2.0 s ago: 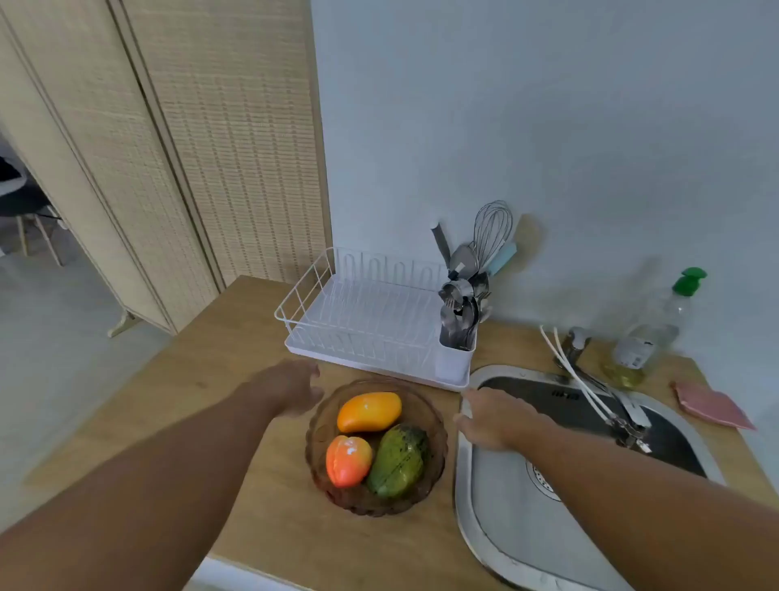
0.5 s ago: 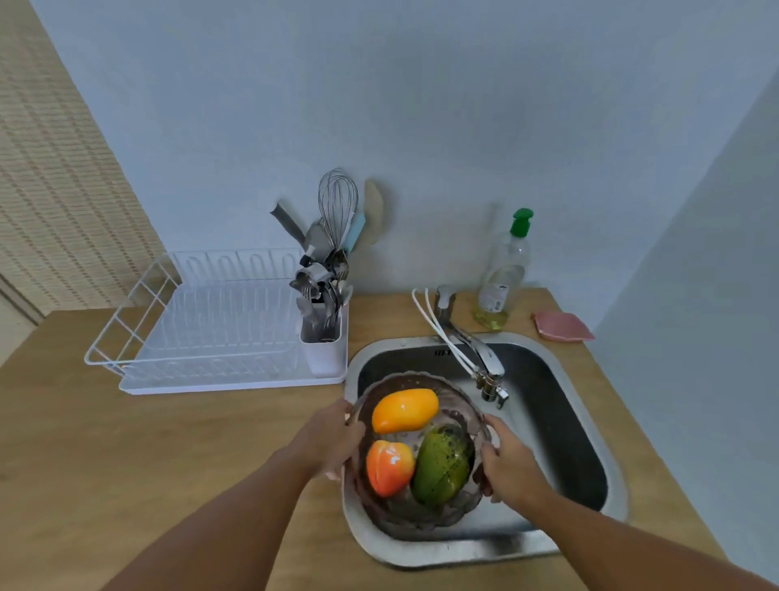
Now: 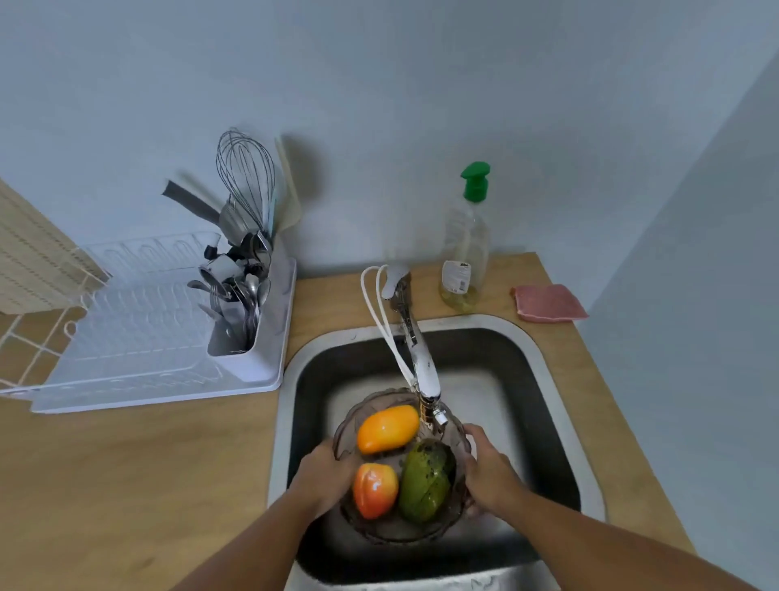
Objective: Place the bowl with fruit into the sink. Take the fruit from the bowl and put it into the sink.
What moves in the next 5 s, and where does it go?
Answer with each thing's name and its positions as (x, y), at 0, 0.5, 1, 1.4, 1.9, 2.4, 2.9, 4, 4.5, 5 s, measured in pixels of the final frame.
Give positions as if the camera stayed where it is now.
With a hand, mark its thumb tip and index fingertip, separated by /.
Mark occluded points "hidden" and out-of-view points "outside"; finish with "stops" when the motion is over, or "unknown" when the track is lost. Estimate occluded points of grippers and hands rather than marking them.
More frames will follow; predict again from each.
yellow-orange mango: (388, 429) (379, 430) (379, 429) (381, 426) (441, 383) (476, 394) stops
red-orange apple: (375, 490) (369, 486) (369, 482) (369, 482) (369, 482) (369, 482) (369, 482) (483, 420) (500, 433) (498, 434)
left hand: (364, 450)/(357, 446) (348, 464)/(332, 444) (360, 448)/(351, 439) (366, 440)/(355, 424) (432, 401)/(432, 406) (477, 421)/(453, 397) (354, 436)/(347, 441) (482, 413)/(472, 402) (486, 438)/(481, 422) (427, 504)/(401, 472)
right hand: (460, 445)/(452, 430) (451, 445)/(440, 432) (428, 416)/(426, 410) (413, 426)/(402, 425) (464, 375)/(459, 358) (496, 395)/(498, 368) (404, 423)/(396, 428) (498, 413)/(495, 412) (506, 434)/(503, 421) (441, 469)/(428, 450)

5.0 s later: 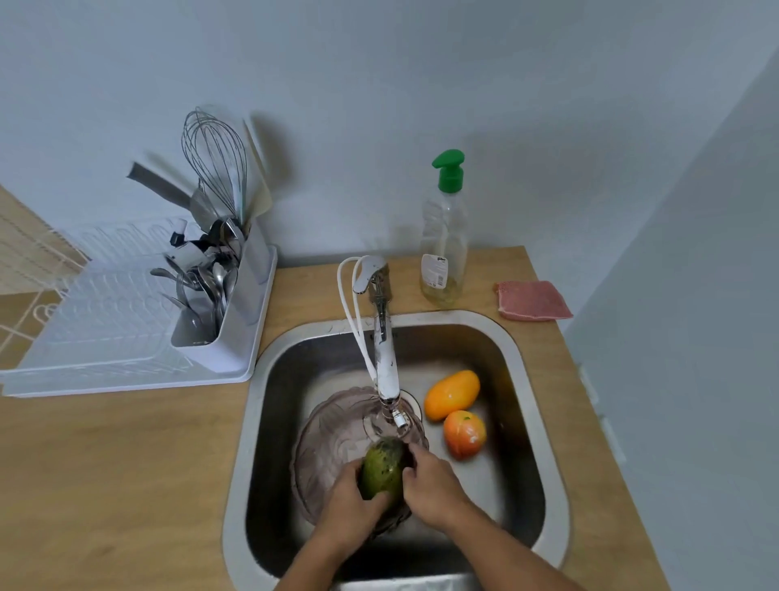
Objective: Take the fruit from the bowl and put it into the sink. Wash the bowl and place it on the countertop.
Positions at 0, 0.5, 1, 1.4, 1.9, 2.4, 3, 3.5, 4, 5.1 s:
brownish glass bowl with scalloped rim: (358, 461) (358, 461) (358, 461) (358, 461) (360, 464) (360, 458) (377, 451) (366, 429) (380, 437) (342, 460)
large green mango: (383, 469) (405, 470) (470, 504) (462, 516) stops
left hand: (392, 502)/(371, 468) (419, 511)/(389, 454) (487, 543)/(460, 502) (437, 508)/(424, 499) (323, 482)/(302, 502) (322, 499)/(306, 491) (332, 494)/(331, 477) (330, 478)/(323, 452) (326, 480)/(330, 456) (287, 401)/(303, 427)
right hand: (409, 468)/(399, 447) (440, 471)/(429, 441) (483, 489)/(492, 490) (476, 476)/(479, 480) (413, 477)/(424, 478) (405, 285)/(402, 293) (408, 397)/(402, 391) (384, 405)/(376, 393) (353, 438)/(343, 390) (367, 470)/(351, 469)

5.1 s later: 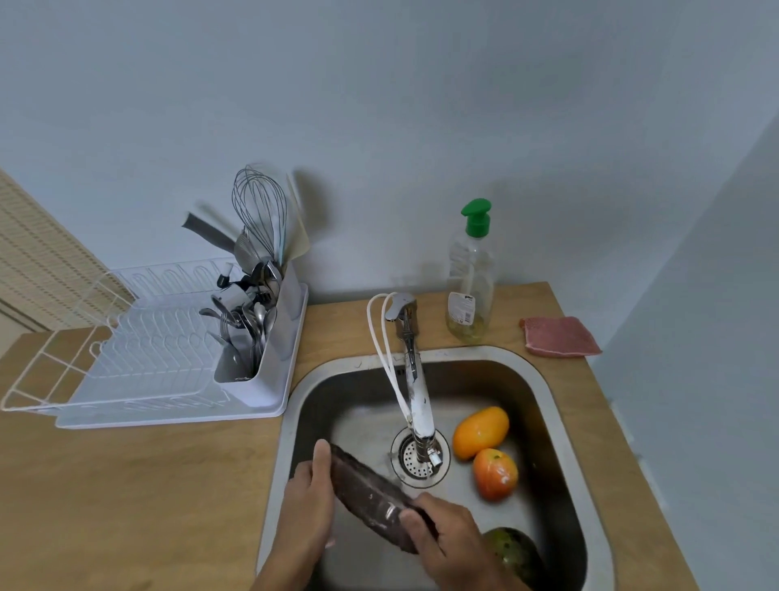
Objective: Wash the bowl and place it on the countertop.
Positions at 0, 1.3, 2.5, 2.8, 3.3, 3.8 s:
brownish glass bowl with scalloped rim: (377, 500) (390, 484) (285, 528) (169, 535) (107, 537) (118, 522)
left hand: (323, 437)/(337, 464) (313, 489)/(338, 497) (156, 529)/(177, 518) (80, 562)/(72, 552) (18, 552)/(20, 546) (277, 554)/(272, 572)
right hand: (402, 510)/(387, 509) (368, 545)/(361, 486) (366, 550)/(358, 511) (239, 513)/(232, 488) (173, 512)/(174, 498) (418, 528)/(410, 522)

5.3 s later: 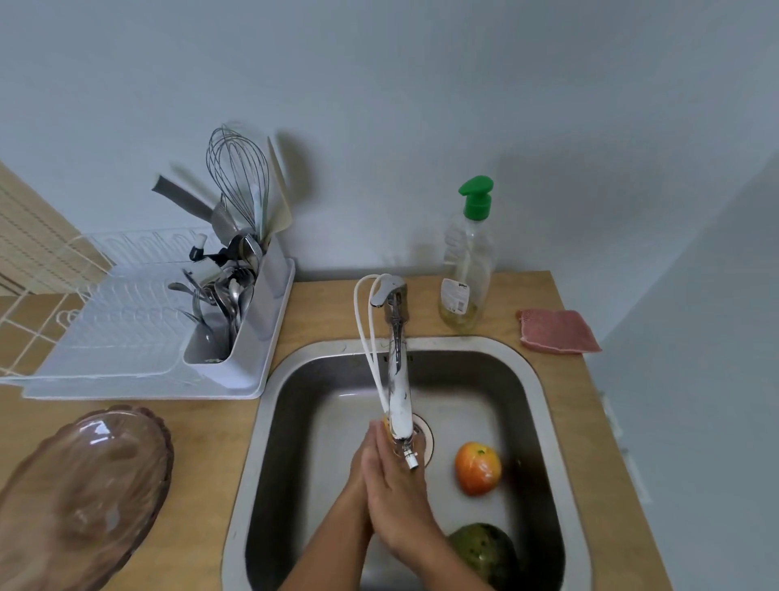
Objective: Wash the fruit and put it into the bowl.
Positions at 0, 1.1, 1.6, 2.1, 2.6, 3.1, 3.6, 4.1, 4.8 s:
yellow-orange mango: (391, 434) (391, 444) (403, 453) (420, 484) (357, 512) (140, 515) outside outside (70, 487)
left hand: (389, 440)/(399, 435) (376, 421)/(398, 443) (379, 441)/(392, 444) (411, 476)/(406, 461) (346, 499)/(332, 474) (179, 522)/(166, 487) (23, 497)/(9, 485) (37, 512)/(25, 496) (435, 473)/(436, 464)
right hand: (369, 448)/(379, 425) (381, 458)/(382, 437) (419, 410)/(413, 413) (433, 447)/(434, 425) (395, 502)/(392, 519) (267, 476)/(265, 465) (69, 458)/(102, 433) (116, 463)/(117, 453) (487, 463)/(494, 445)

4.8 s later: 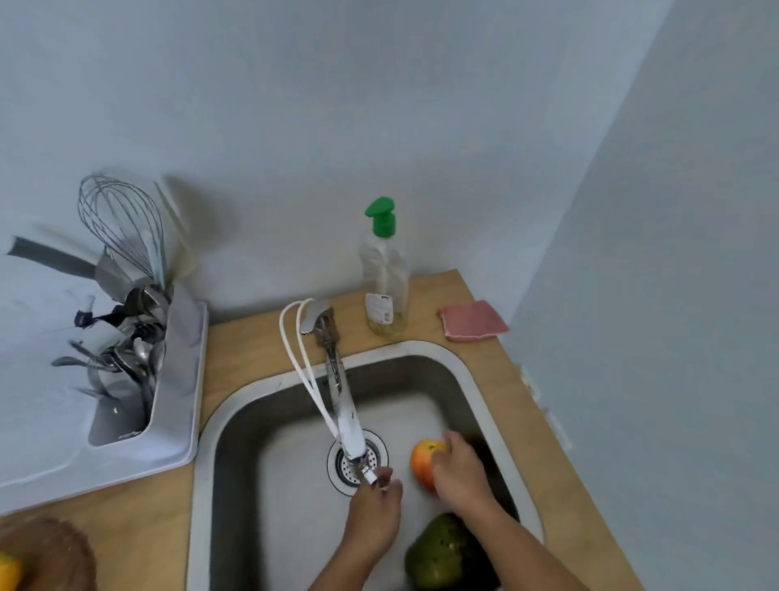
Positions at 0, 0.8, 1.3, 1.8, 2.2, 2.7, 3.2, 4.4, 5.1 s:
red-orange apple: (428, 463) (357, 492) (365, 490) (361, 473) (354, 485) (327, 466) (327, 467) (363, 484) (295, 530)
left hand: (395, 480)/(394, 471) (349, 452)/(360, 462) (350, 461)/(366, 460) (346, 459)/(360, 448) (325, 459)/(352, 469) (341, 448)/(346, 443) (338, 450)/(346, 457) (344, 479)/(344, 457) (296, 565)/(270, 528)
right hand: (439, 455)/(442, 437) (349, 440)/(345, 462) (361, 434)/(349, 442) (371, 432)/(358, 435) (342, 479)/(352, 444) (343, 461)/(326, 453) (344, 452)/(330, 444) (385, 470)/(379, 476) (318, 518)/(303, 501)

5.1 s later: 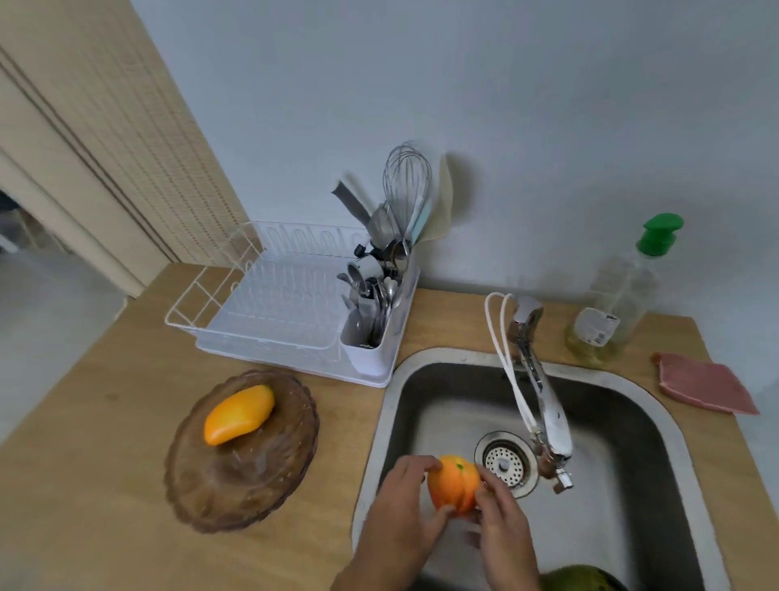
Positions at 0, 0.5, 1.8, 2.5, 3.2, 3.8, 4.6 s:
red-orange apple: (454, 485) (223, 451) (228, 456) stops
large green mango: (581, 580) hidden outside (566, 551) (551, 504) (555, 501) (558, 470)
left hand: (454, 513)/(444, 470) (227, 473)/(203, 456) (542, 560)/(529, 538) (497, 468)/(509, 481) (528, 445)/(562, 464) (527, 449)/(548, 460) (523, 462)/(521, 438)
right hand: (474, 487)/(467, 465) (236, 431)/(240, 419) (586, 538)/(580, 540) (492, 459)/(478, 435) (540, 431)/(526, 423) (531, 428)/(522, 422) (540, 426)/(522, 437)

